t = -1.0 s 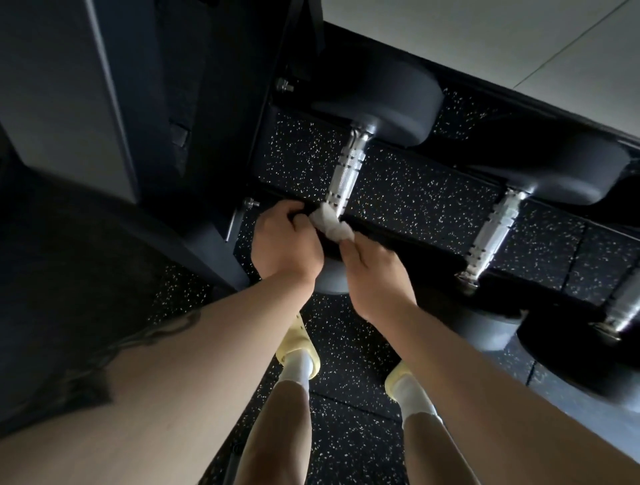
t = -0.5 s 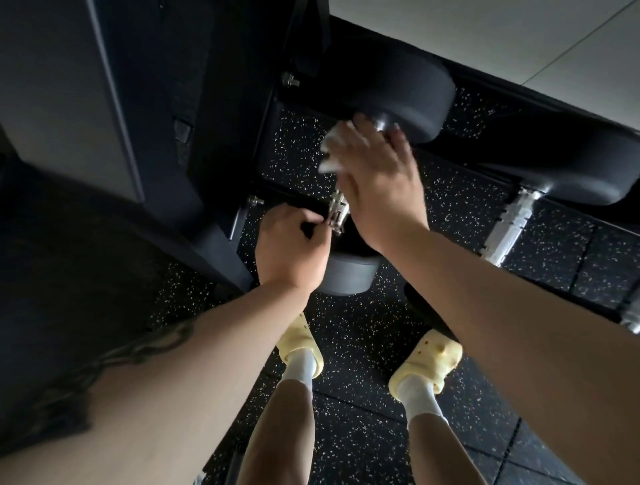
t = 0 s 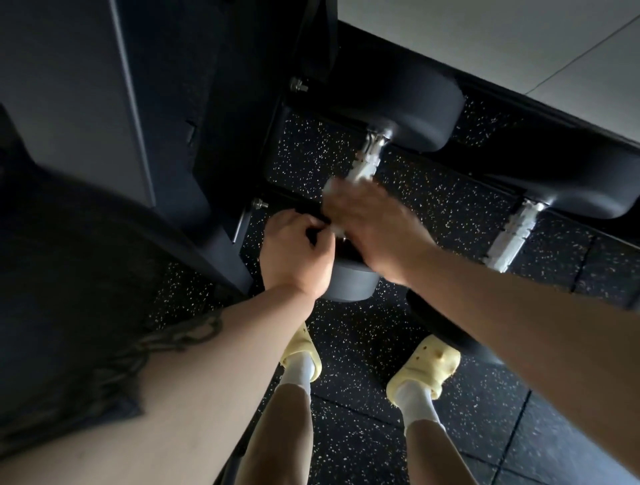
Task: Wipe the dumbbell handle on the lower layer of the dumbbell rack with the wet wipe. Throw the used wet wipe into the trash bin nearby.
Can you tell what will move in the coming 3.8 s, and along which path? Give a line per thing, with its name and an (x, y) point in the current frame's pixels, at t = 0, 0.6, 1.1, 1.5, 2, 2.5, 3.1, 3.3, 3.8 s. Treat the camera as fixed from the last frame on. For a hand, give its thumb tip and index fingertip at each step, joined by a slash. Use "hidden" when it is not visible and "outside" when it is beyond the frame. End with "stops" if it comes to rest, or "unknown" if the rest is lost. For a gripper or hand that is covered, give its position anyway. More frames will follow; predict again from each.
white wet wipe: (331, 188) (359, 141) (374, 150) (376, 159) (369, 183) (358, 241) (382, 327) (435, 385) outside
left hand: (321, 228)/(326, 233) (323, 227)/(329, 227) (321, 229)/(329, 229) (321, 230)/(328, 230) (321, 230)/(327, 229) (314, 227)/(322, 221) (296, 339)/(295, 292) (216, 366)/(221, 361) outside
right hand: (350, 223)/(322, 192) (377, 166)/(373, 144) (378, 155)/(365, 153) (379, 154)/(355, 155) (374, 187)/(368, 203) (366, 241)/(355, 251) (448, 341)/(410, 303) (584, 403)/(474, 339) unknown

